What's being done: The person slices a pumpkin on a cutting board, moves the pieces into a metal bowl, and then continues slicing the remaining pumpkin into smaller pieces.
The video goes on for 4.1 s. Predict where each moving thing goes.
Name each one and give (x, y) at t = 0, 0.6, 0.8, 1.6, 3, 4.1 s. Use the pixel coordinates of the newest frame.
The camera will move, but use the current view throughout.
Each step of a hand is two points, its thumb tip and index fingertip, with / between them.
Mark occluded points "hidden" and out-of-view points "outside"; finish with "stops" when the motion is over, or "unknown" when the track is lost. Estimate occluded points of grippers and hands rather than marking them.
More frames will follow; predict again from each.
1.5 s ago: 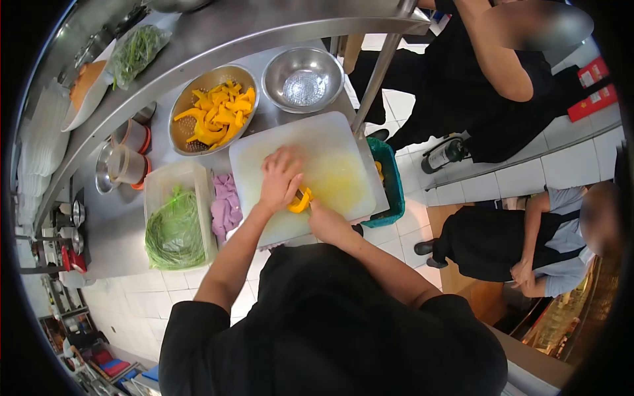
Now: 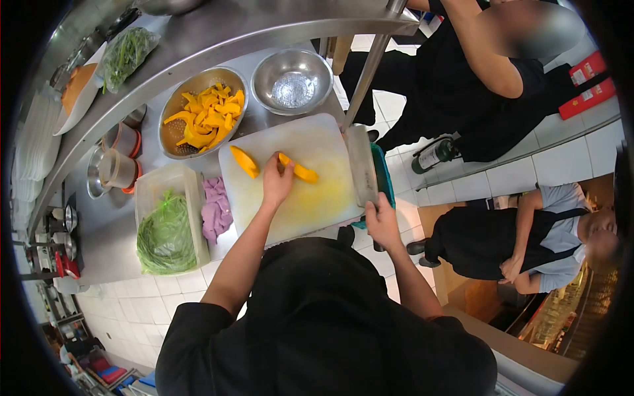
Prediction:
steel cleaver: (362, 165) (316, 188) (314, 196) (289, 180) (287, 181) (286, 187)
orange pumpkin wedge: (298, 169) (300, 197) (305, 205) (295, 197) (278, 194) (277, 191)
left hand: (288, 163)/(281, 156) (291, 193)/(295, 175) (294, 196)/(297, 178) (289, 196)/(291, 176) (269, 192)/(266, 185) (275, 196)/(272, 188)
right hand: (369, 204)/(370, 203) (340, 228)/(343, 220) (341, 235)/(343, 227) (314, 213)/(317, 206) (317, 216)/(318, 209) (317, 219)/(317, 211)

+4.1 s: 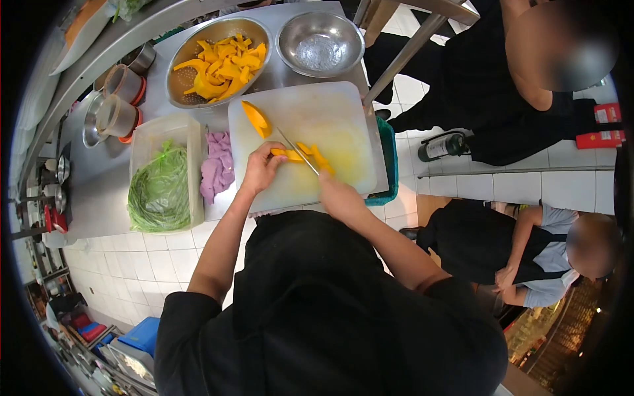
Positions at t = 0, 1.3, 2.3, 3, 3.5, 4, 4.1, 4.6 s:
steel cleaver: (298, 151) (299, 153) (295, 144) (291, 154) (359, 169) (323, 149) (317, 137) (328, 95)
orange pumpkin wedge: (287, 154) (297, 151) (299, 147) (311, 151) (326, 161) (316, 146) (307, 130) hidden
left hand: (284, 159)/(283, 151) (282, 161)/(287, 155) (283, 155)/(286, 151) (281, 154)/(283, 152) (333, 154)/(320, 131) (330, 146)/(321, 132) (321, 130)/(312, 117) (275, 87)/(276, 75)
right hand: (327, 190)/(328, 182) (335, 194)/(334, 184) (323, 177)/(323, 169) (318, 184)/(318, 178) (364, 196)/(361, 196) (329, 186)/(325, 182) (320, 174)/(315, 170) (334, 135)/(336, 133)

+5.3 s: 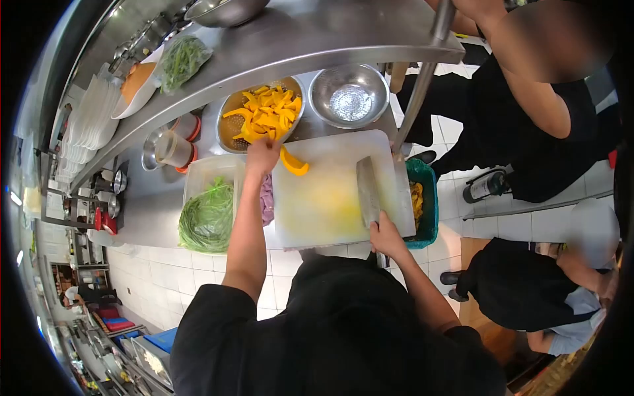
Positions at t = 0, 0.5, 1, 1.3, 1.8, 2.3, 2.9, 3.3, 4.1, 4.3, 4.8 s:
steel cleaver: (369, 190) (357, 187) (340, 203) (332, 183) (324, 178) (318, 177) (329, 200) (325, 196) (319, 197) (318, 200) (314, 189)
curved orange pumpkin slice: (292, 164) (326, 195) (330, 203) (331, 201) (329, 199) (323, 200) (324, 206) (323, 205) (319, 205) (316, 205) (312, 202)
left hand: (272, 140)/(270, 139) (316, 190)/(317, 178) (326, 198)/(327, 192) (325, 198)/(327, 189) (321, 201)/(324, 191) (317, 196)/(318, 190) (320, 202)/(320, 197) (320, 203)/(319, 198) (311, 209)/(315, 202) (311, 209)/(316, 202) (306, 207)/(312, 203)
right hand: (372, 222)/(374, 220) (366, 226)/(371, 216) (361, 245)/(362, 239) (349, 220)/(354, 214) (343, 214)/(345, 206) (336, 210)/(340, 204) (352, 236)/(353, 230) (348, 230)/(349, 223) (346, 233)/(347, 224) (345, 236)/(345, 229) (341, 225)/(342, 217)

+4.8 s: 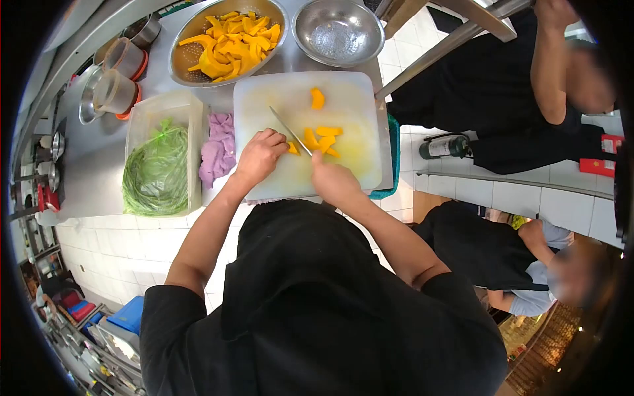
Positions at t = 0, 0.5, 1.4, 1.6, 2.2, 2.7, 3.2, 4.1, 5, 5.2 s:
steel cleaver: (290, 131) (284, 129) (284, 139) (284, 142) (353, 145) (348, 161) (287, 108) (339, 154) (334, 134) (326, 138)
curved orange pumpkin slice: (292, 148) (293, 146) (284, 145) (284, 147) (321, 139) (338, 141) (279, 60) hidden hidden hidden
thick orange pumpkin wedge: hidden hidden hidden hidden hidden hidden hidden (238, 43) (309, 149) (308, 143)
left hand: (279, 152)/(286, 147) (279, 152)/(285, 147) (272, 151)/(279, 143) (274, 150)/(280, 142) (323, 138)/(312, 101) (348, 152)/(340, 125) (287, 64)/(275, 49) (221, 42)/(220, 40) (297, 178)/(304, 162) (293, 163)/(302, 152)
right hand: (321, 175)/(322, 165) (311, 168)/(312, 159) (318, 184)/(317, 177) (315, 187)/(315, 178) (356, 177)/(358, 174) (345, 187)/(344, 183) (283, 126)/(285, 121) (350, 184)/(353, 184) (345, 184)/(351, 174) (339, 189)/(345, 177)

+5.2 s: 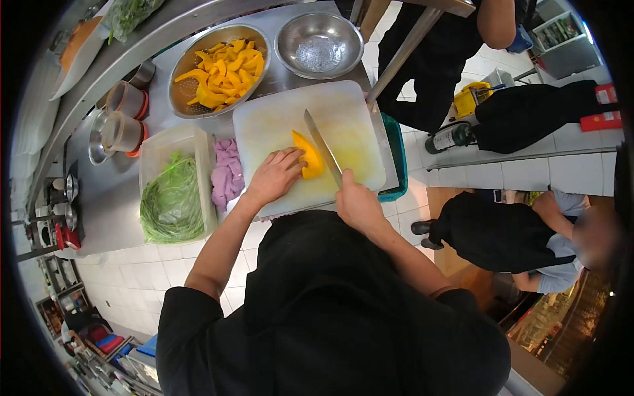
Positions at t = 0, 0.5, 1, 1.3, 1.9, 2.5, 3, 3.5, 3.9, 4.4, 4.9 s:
steel cleaver: (323, 148) (324, 151) (308, 151) (301, 146) (302, 150) (345, 148) (315, 161) (305, 153) (298, 151) (283, 140) (298, 149)
thick orange pumpkin wedge: (308, 155) (308, 156) (306, 157) (303, 155) (298, 158) (303, 159) (305, 161) (303, 162) (299, 158) (289, 155) (291, 161)
left hand: (297, 177)/(304, 165) (298, 175)/(303, 165) (301, 176)/(306, 165) (293, 173)/(299, 164) (285, 156)/(305, 132) (296, 153)/(292, 140) (288, 166)/(291, 154) (287, 162)/(293, 153) (281, 161)/(287, 149) (281, 159)/(283, 147) (283, 166)/(282, 154)
right hand: (342, 194)/(348, 182) (344, 195)/(349, 183) (336, 199)/(337, 189) (328, 190)/(329, 184) (323, 182)/(324, 176) (360, 186)/(366, 181) (346, 200)/(347, 192) (332, 189)/(331, 182) (326, 185)/(326, 178) (310, 174)/(310, 165) (329, 183)/(329, 175)

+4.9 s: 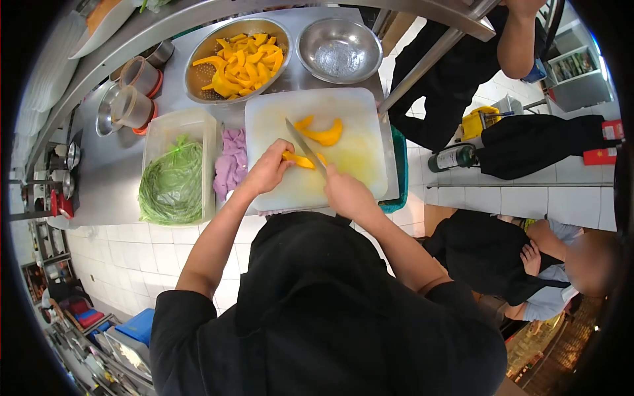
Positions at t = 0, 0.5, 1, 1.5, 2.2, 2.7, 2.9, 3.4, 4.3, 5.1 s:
steel cleaver: (306, 148) (303, 158) (298, 143) (298, 156) (293, 155) (290, 154) (289, 147) (286, 154) (285, 148) (288, 145)
left hand: (289, 163)/(290, 151) (287, 162)/(288, 153) (282, 163)/(285, 156) (283, 162)/(287, 154) (280, 161)/(285, 155) (280, 161)/(284, 155) (281, 161)/(284, 156) (281, 160)/(282, 156) (277, 160)/(279, 154) (281, 164)/(282, 159)
right hand: (333, 186)/(333, 177) (339, 195)/(339, 189) (331, 180)/(330, 168) (333, 194)/(331, 182) (326, 191)/(326, 182) (319, 194)/(319, 187) (320, 192)/(320, 183) (313, 199)/(314, 190) (318, 186)/(319, 177) (319, 183)/(320, 175)

